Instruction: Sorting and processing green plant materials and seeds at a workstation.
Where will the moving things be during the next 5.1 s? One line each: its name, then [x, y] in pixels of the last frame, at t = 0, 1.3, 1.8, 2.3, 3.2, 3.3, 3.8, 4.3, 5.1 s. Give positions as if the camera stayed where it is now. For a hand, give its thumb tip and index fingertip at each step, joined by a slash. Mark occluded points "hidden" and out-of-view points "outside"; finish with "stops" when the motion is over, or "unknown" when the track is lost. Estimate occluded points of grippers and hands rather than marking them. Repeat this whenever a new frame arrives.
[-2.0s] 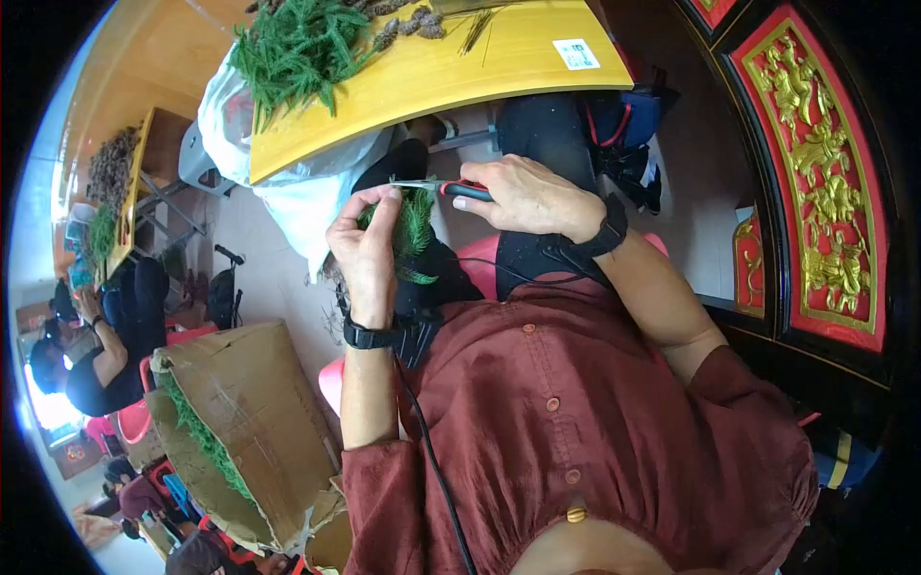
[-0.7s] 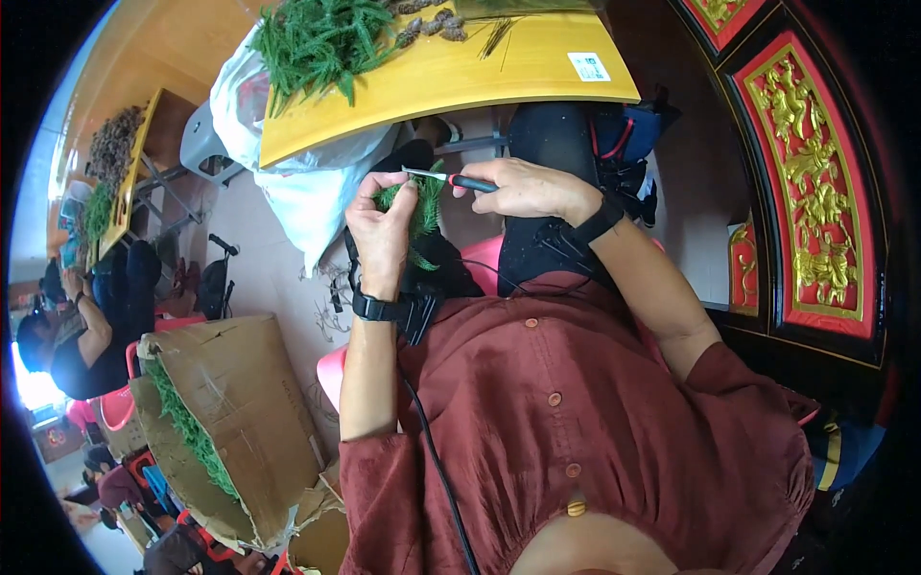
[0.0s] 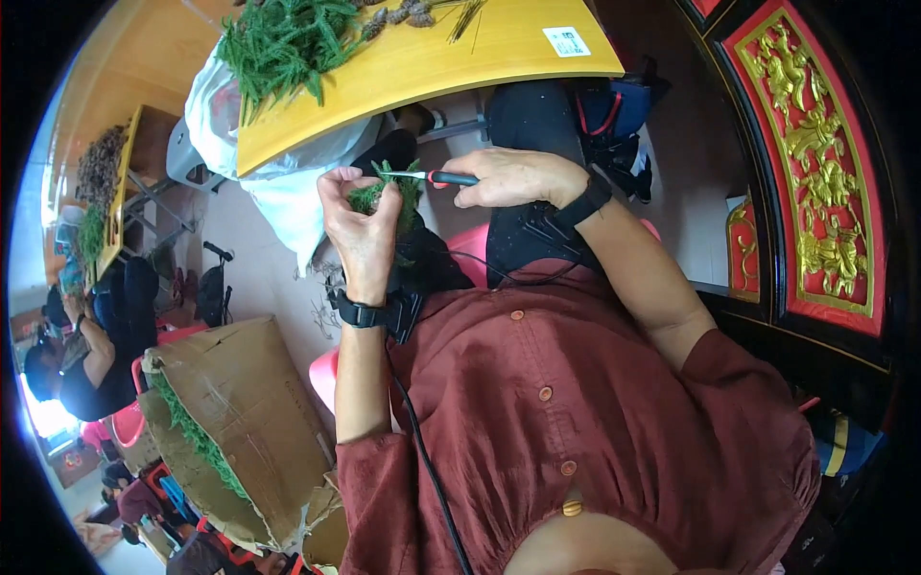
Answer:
red and black pliers: [433, 177] [430, 181] [439, 184] [423, 189] [411, 238] [421, 231] [425, 177] [419, 172] [420, 181]
green pine sprig bundle: [393, 200] [397, 205] [405, 218] [387, 233] [368, 306] [388, 289] [391, 222] [356, 203] [341, 213]
left hand: [391, 187]/[357, 176] [392, 186]/[355, 171] [390, 194]/[366, 171] [374, 208]/[372, 171] [374, 268]/[381, 228] [381, 254]/[393, 222] [386, 205]/[374, 187] [370, 188]/[350, 172] [361, 206]/[330, 176]
right hand: [462, 206]/[444, 186] [463, 206]/[458, 181] [464, 205]/[464, 181] [452, 202]/[434, 182] [439, 267]/[417, 240] [447, 256]/[429, 231] [449, 200]/[442, 171] [438, 198]/[440, 173] [448, 200]/[445, 181]

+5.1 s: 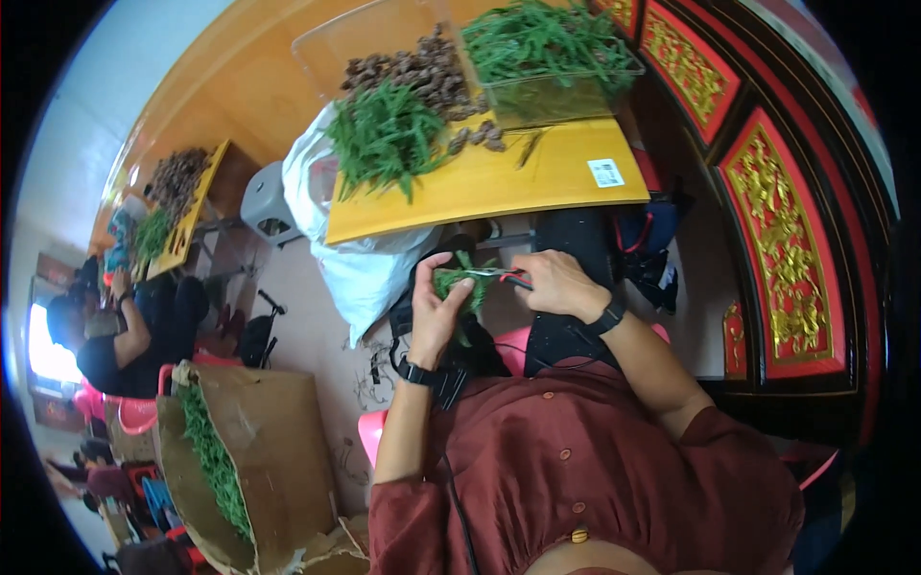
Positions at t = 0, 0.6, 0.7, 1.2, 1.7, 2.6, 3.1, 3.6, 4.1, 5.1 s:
red and black pliers: [507, 275] [529, 274] [530, 263] [549, 256] [566, 214] [633, 64] [645, 72] [585, 156] [578, 151] [592, 158]
green pine sprig bundle: [459, 283] [421, 318] [423, 302] [421, 308] [425, 266] [594, 52] [610, 58] hidden hidden hidden
left hand: [471, 282]/[453, 258] [419, 324]/[399, 304] [378, 332]/[356, 316] outside/[279, 574] outside [427, 297]/[437, 304] [441, 302]/[451, 309] [447, 287]/[456, 293] [526, 224]/[524, 227] [508, 81]/[503, 52]
right hand: [523, 289]/[521, 277] [479, 322]/[478, 308] [472, 323]/[474, 312] [471, 333]/[472, 331] [472, 301]/[473, 298] [612, 78]/[628, 79] [625, 86]/[643, 95] [583, 172]/[602, 160] [589, 152]/[604, 128] [539, 22]/[525, 12]

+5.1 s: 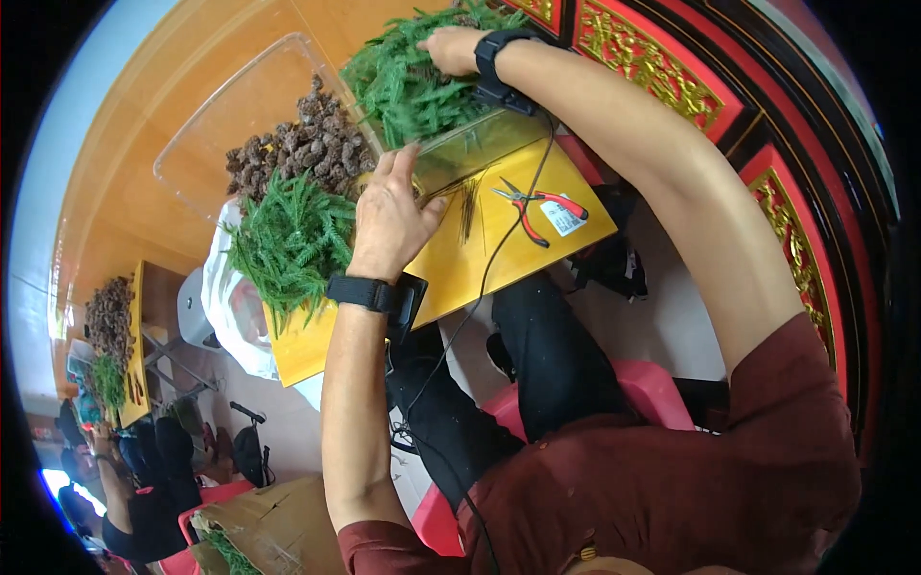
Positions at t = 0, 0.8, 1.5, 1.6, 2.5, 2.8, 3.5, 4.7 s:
left hand: [434, 199]/[411, 148] [552, 459]/[565, 408] unknown
right hand: [442, 58]/[417, 46] [470, 76]/[456, 55] [529, 371]/[535, 364] [540, 384]/[546, 375] [557, 421]/[557, 405] [548, 433]/[550, 423] [534, 465]/[511, 441] [556, 363]/[565, 361]

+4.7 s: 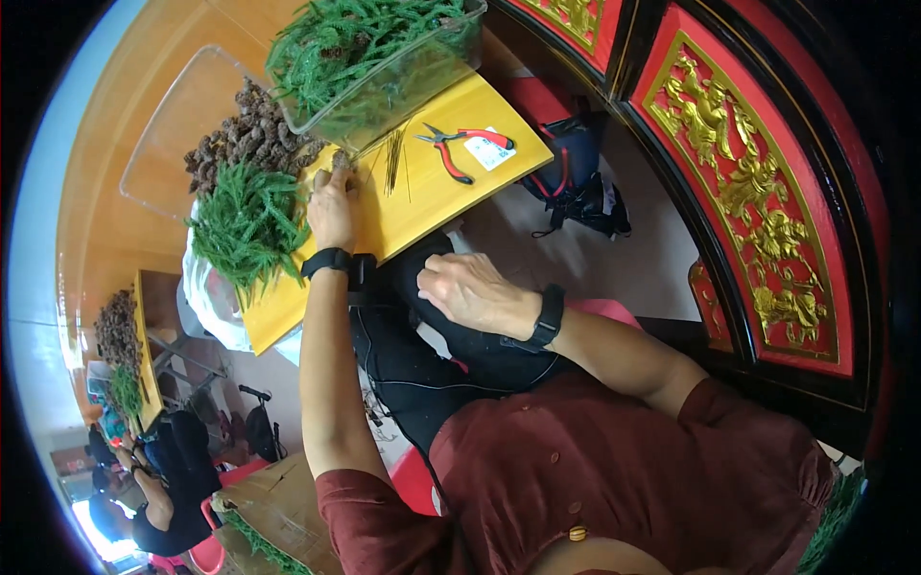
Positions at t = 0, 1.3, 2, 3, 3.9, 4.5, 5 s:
small brown pine cone: [343, 168] [438, 414] [409, 473] [379, 490] [402, 485] [393, 484] [394, 481]
thin wire piece: hidden hidden [398, 410] [395, 498] [412, 491] stops
left hand: [354, 191]/[352, 178] [438, 419]/[439, 404] [409, 488]/[394, 459] [381, 505]/[364, 478] [404, 493]/[383, 468] [397, 495]/[375, 477] [402, 491]/[372, 474]
right hand: [429, 294]/[438, 290] [451, 279]/[444, 275] [402, 406]/[386, 403] [413, 495]/[414, 494] [424, 488]/[412, 480] [422, 490]/[404, 480] [426, 490]/[405, 479]

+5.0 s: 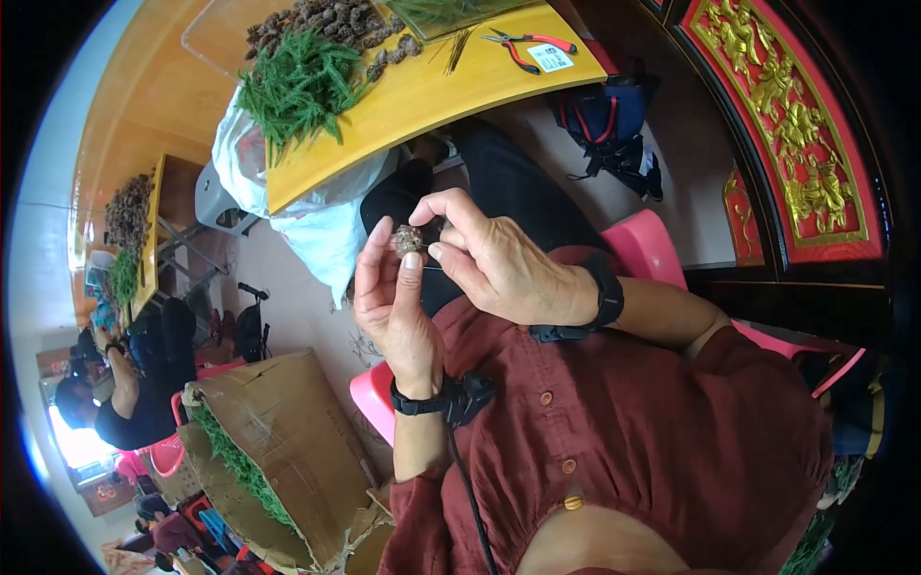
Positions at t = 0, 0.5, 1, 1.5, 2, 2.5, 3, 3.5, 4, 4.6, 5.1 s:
small brown pine cone: [407, 239] [415, 238] [419, 239] [404, 248] [408, 249] [409, 249] [412, 252] [417, 251] [422, 254] [416, 265] [414, 261]
thin wire piece: [424, 244] [427, 241] [433, 241] [420, 244] [421, 244] [422, 242] [426, 242] [429, 239] [438, 230] [433, 234] [426, 238]
left hand: [413, 256]/[385, 223] [406, 252]/[396, 219] [405, 252]/[399, 218] [380, 259]/[385, 236] [386, 259]/[392, 234] [387, 260]/[393, 236] [392, 259]/[401, 234] [395, 260]/[406, 235] [401, 259]/[405, 235] [391, 262]/[398, 250] [398, 257]/[400, 246]
right hand: [446, 247]/[429, 209] [450, 247]/[423, 211] [451, 241]/[428, 203] [444, 239]/[434, 222] [440, 234]/[440, 229] [442, 234]/[442, 232] [443, 236]/[443, 234] [443, 231]/[444, 229] [455, 214]/[458, 208] [449, 224]/[452, 228] [439, 235]/[439, 248]

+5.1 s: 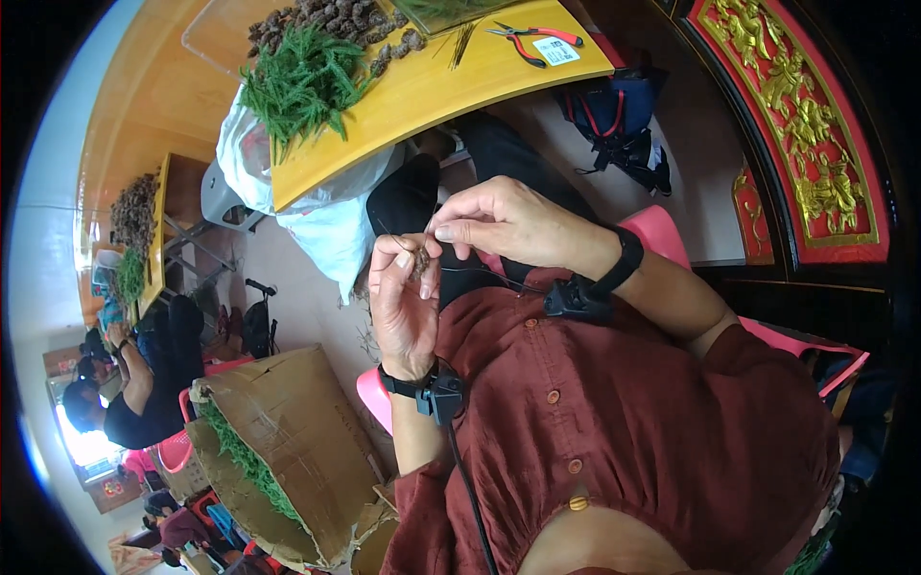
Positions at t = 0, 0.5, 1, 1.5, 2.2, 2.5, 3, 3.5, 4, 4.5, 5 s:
small brown pine cone: [419, 260] [427, 263] [437, 263] [420, 264] [420, 263] [420, 269] [421, 267] [423, 264] [415, 263] [423, 255] [428, 255]
left hand: [402, 257]/[404, 245] [416, 257]/[400, 228] [422, 248]/[436, 231] [410, 253]/[425, 256] [408, 253]/[433, 254] [406, 259]/[433, 260] [410, 255]/[436, 263] [414, 254]/[437, 264] [401, 251]/[430, 257] [418, 250]/[436, 257] [415, 250]/[432, 251]
right hand: [443, 234]/[444, 247] [427, 247]/[426, 237] [433, 239]/[437, 243] [430, 246]/[433, 246] [437, 238]/[420, 232] [445, 242]/[427, 243] [440, 242]/[431, 239] [442, 241]/[435, 236] [435, 244]/[428, 239] [441, 231]/[437, 227] [444, 239]/[436, 235]

